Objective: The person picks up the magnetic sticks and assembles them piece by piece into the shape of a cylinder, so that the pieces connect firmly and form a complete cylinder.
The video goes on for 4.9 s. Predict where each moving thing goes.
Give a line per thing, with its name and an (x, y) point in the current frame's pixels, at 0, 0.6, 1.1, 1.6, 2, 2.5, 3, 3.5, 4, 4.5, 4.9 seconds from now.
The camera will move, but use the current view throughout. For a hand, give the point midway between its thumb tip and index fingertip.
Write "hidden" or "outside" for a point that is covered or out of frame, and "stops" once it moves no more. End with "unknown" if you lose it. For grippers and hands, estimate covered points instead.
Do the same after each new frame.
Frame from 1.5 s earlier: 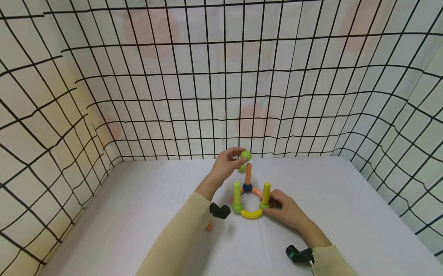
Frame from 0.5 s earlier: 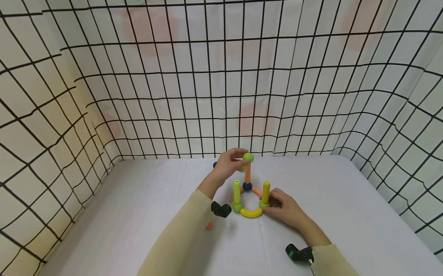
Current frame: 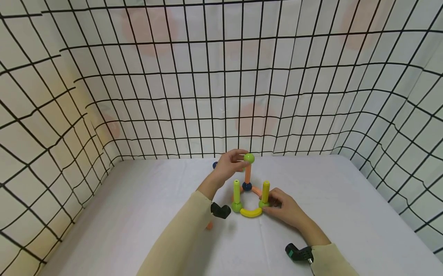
dark blue magnetic ball: (215, 165) (215, 165) (215, 165) (215, 165) (215, 165) (217, 167) (216, 168) (215, 156) (223, 164) (233, 176) (235, 178)
left hand: (252, 158) (251, 158) (241, 155) (223, 158) (223, 159) (223, 166) (222, 168) (221, 155) (227, 161) (238, 174) (239, 176)

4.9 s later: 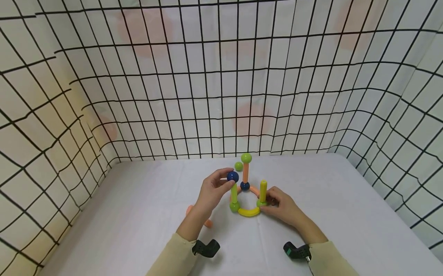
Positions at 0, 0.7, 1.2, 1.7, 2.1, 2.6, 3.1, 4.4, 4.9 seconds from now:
dark blue magnetic ball: (233, 177) (236, 180) (237, 181) (236, 181) (236, 181) (238, 183) stops
left hand: (237, 175) (241, 179) (242, 179) (241, 179) (241, 180) (242, 182) (243, 184) (226, 174) (211, 172)
right hand: (262, 204) (263, 200) (263, 197) (259, 192) (239, 202) (239, 204) stops

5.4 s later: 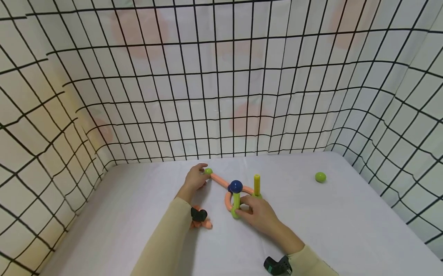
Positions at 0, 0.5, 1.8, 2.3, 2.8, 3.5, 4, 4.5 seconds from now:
green magnetic ball: (208, 172) (207, 170) (227, 163) stops
straight peach magnetic stick: (219, 180) (219, 179) (230, 175) stops
left hand: (212, 169) (213, 170) (235, 170) (238, 173) stops

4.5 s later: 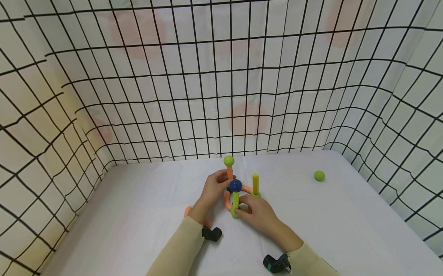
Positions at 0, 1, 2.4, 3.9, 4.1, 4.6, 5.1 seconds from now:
curved peach magnetic stick: (187, 211) (187, 211) (187, 216) (195, 196) (195, 195) (195, 192) (201, 184)
left hand: (237, 175) (216, 178) (197, 216) (198, 191) (201, 193) (200, 191) (205, 181)

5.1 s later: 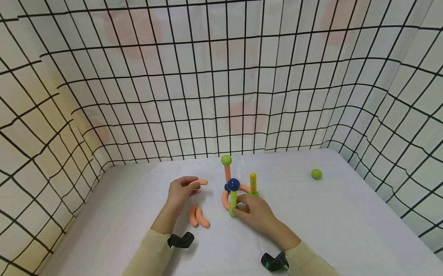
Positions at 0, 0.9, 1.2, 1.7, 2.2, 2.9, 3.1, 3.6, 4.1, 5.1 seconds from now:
curved peach magnetic stick: (198, 183) (210, 173) (212, 171) (215, 169) (217, 170) (220, 172) stops
left hand: (203, 181) (215, 171) (218, 167) (219, 168) (220, 169) (222, 169) (222, 169) (223, 168) (223, 169) (218, 170)

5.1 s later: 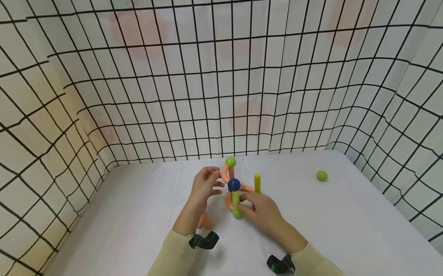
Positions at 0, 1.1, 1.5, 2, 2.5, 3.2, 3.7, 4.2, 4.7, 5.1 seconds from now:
magnetic ring frame with upright sticks: (241, 195) (242, 196) (242, 196) (241, 195) (239, 194) (233, 191) (235, 188) stops
green magnetic ball: (230, 162) (230, 162) (231, 162) (231, 162) (236, 158) (241, 158) (248, 159) stops
dark blue magnetic ball: (234, 185) (234, 185) (234, 185) (234, 184) (225, 178) (218, 169) (221, 162) stops
straight peach magnetic stick: (232, 173) (232, 174) (232, 173) (231, 173) (236, 172) (241, 172) (247, 173) stops
curved peach magnetic stick: (224, 173) (224, 174) (224, 174) (224, 173) (224, 165) (228, 160) (234, 157) stops
left hand: (223, 170) (237, 207) (240, 211) (240, 211) (232, 204) (220, 196) (223, 196) (225, 199) stops
right hand: (240, 203) (262, 191) (261, 194) (261, 194) (258, 197) (249, 204) (246, 205) (247, 203) (288, 171) (327, 162)

